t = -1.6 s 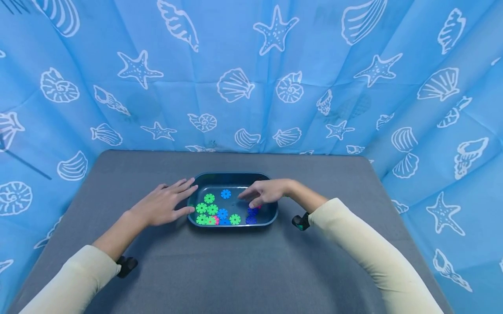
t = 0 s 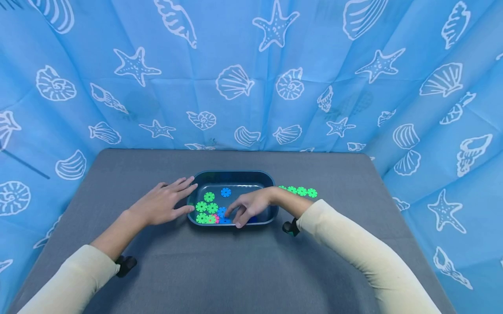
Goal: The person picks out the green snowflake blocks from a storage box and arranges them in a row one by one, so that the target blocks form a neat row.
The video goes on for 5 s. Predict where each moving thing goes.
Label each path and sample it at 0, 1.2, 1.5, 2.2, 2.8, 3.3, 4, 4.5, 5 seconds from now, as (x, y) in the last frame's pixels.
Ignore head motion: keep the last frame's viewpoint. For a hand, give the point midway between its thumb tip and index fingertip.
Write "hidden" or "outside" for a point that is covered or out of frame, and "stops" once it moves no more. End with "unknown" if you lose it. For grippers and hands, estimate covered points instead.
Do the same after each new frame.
green snowflake block: hidden (254, 219) (268, 212) (312, 193) (324, 193) stops
right hand: (235, 220) (256, 211) (269, 203) (318, 186) (333, 189) (331, 190) (327, 181) (277, 165) (233, 177)

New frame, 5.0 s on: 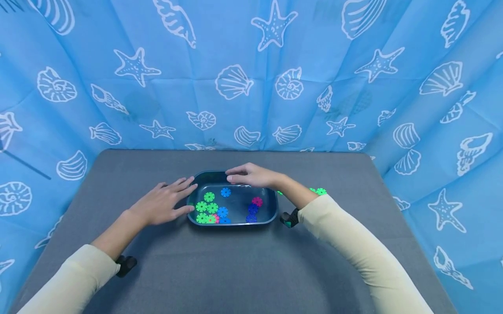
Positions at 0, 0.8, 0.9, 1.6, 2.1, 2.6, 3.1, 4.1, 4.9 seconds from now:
green snowflake block: (211, 219) (211, 219) (211, 219) hidden hidden (216, 223) (248, 216) (321, 190) (333, 191)
right hand: (233, 176) (213, 211) (212, 212) (206, 220) (209, 218) (219, 217) (251, 208) (329, 186) (342, 189)

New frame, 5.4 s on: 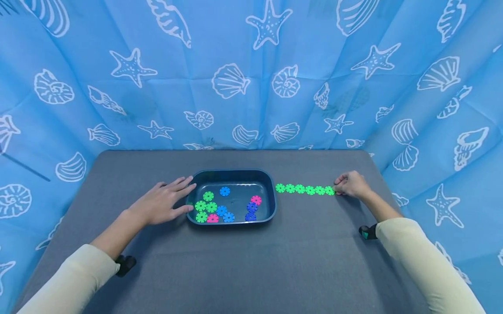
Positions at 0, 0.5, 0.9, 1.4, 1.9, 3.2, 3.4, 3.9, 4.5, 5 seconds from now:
green snowflake block: (201, 216) (201, 216) (201, 216) (201, 216) (201, 216) (198, 220) (201, 220) (208, 220) (217, 220) (257, 199)
right hand: (340, 187) (338, 185) (314, 167) (271, 160) (231, 182) (201, 212) (199, 215) (200, 217) (219, 215) (259, 194)

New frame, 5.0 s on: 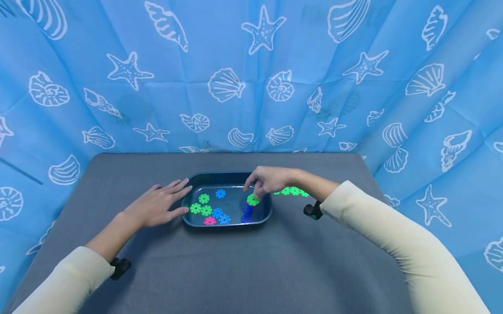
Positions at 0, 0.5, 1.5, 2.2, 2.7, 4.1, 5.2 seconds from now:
green snowflake block: (253, 200) (291, 182) (333, 191) stops
green snowflake block: (206, 210) (206, 210) (206, 210) (206, 210) (206, 210) (206, 210) (198, 219)
right hand: (255, 195) (297, 177) (342, 189) (343, 190) (333, 174) (224, 195) (203, 211)

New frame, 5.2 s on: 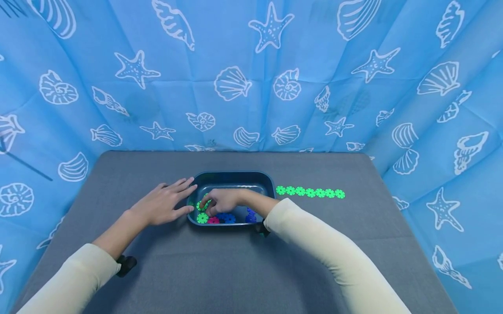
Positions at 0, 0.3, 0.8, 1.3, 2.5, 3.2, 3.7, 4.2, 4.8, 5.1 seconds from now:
green snowflake block: (203, 218) (201, 220) (202, 219) hidden (272, 208) (330, 186) (351, 192) stops
right hand: (208, 211) (205, 214) (203, 219) (205, 217) (271, 199) (338, 179) (360, 188) (361, 192) unknown

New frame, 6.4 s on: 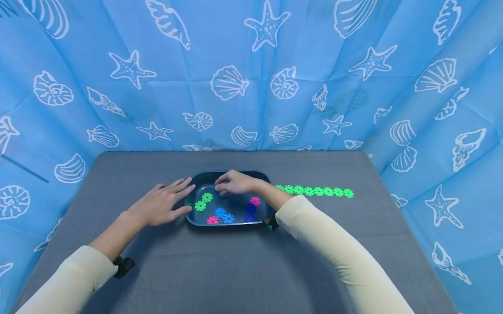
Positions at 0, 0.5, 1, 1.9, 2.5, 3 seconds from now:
green snowflake block: (200, 206) (200, 206) (197, 208) (197, 221) (208, 219) (224, 217)
right hand: (220, 186) (207, 197) (201, 198) (198, 220) (209, 215) (224, 213)

